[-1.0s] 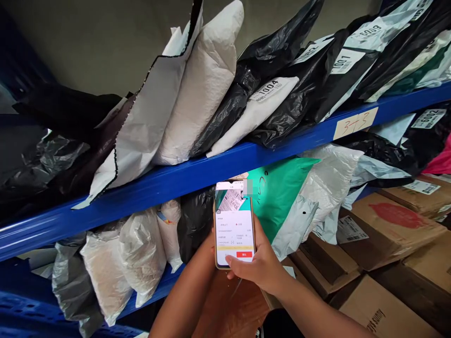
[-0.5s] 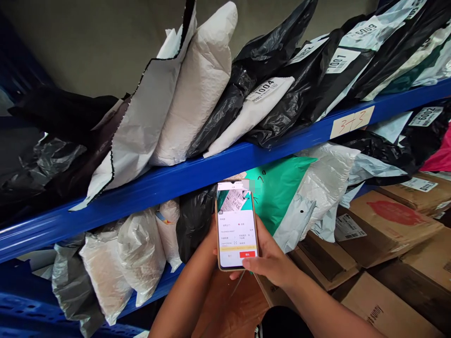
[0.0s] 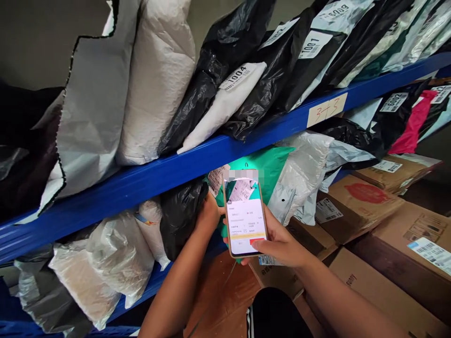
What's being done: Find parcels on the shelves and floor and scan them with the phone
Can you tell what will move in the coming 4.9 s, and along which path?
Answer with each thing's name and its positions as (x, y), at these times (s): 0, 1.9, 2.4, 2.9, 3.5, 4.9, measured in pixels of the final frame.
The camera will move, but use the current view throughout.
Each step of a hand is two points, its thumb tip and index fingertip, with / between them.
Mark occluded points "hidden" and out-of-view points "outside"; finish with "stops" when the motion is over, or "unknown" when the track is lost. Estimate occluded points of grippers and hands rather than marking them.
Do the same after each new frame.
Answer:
smartphone: (245, 214) (330, 260) hidden hidden (208, 239) (184, 229)
green plastic mailer: (268, 174) (254, 194) (255, 184) stops
black plastic parcel: (181, 216) (181, 216) (210, 206) (222, 197) stops
small white parcel with colored print: (153, 228) (153, 228) (153, 228) (166, 224) (158, 228) (141, 241)
left hand: (228, 203)/(205, 183) (235, 206)/(212, 186) (224, 221)/(214, 214) (207, 204)/(198, 188) (201, 215)/(188, 196) (195, 215)/(180, 202)
right hand: (253, 246)/(244, 200) (357, 287)/(306, 236) unknown

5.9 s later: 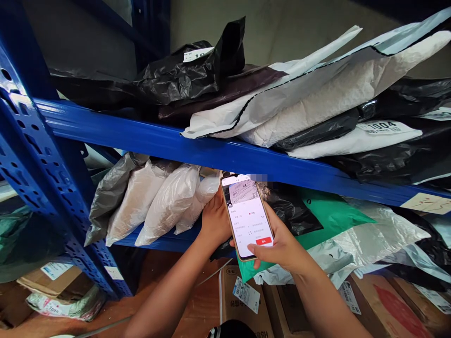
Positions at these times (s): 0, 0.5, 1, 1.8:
smartphone: (247, 216) (247, 214) (247, 213) (253, 223)
right hand: (244, 248)/(245, 201) (242, 246)/(246, 199) (242, 245)/(245, 196) (260, 260)/(254, 206)

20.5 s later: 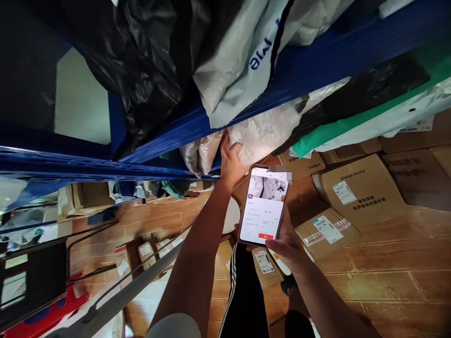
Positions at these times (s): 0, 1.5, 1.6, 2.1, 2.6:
smartphone: (264, 207) (254, 179) (254, 157) (265, 170) (261, 190)
gray plastic parcel: (190, 157) (182, 155) (182, 154) (176, 156) (179, 160)
right hand: (263, 240)/(269, 193) (252, 200)/(250, 181) (249, 176)/(249, 159) (260, 188)/(263, 174) (260, 209)/(260, 185)

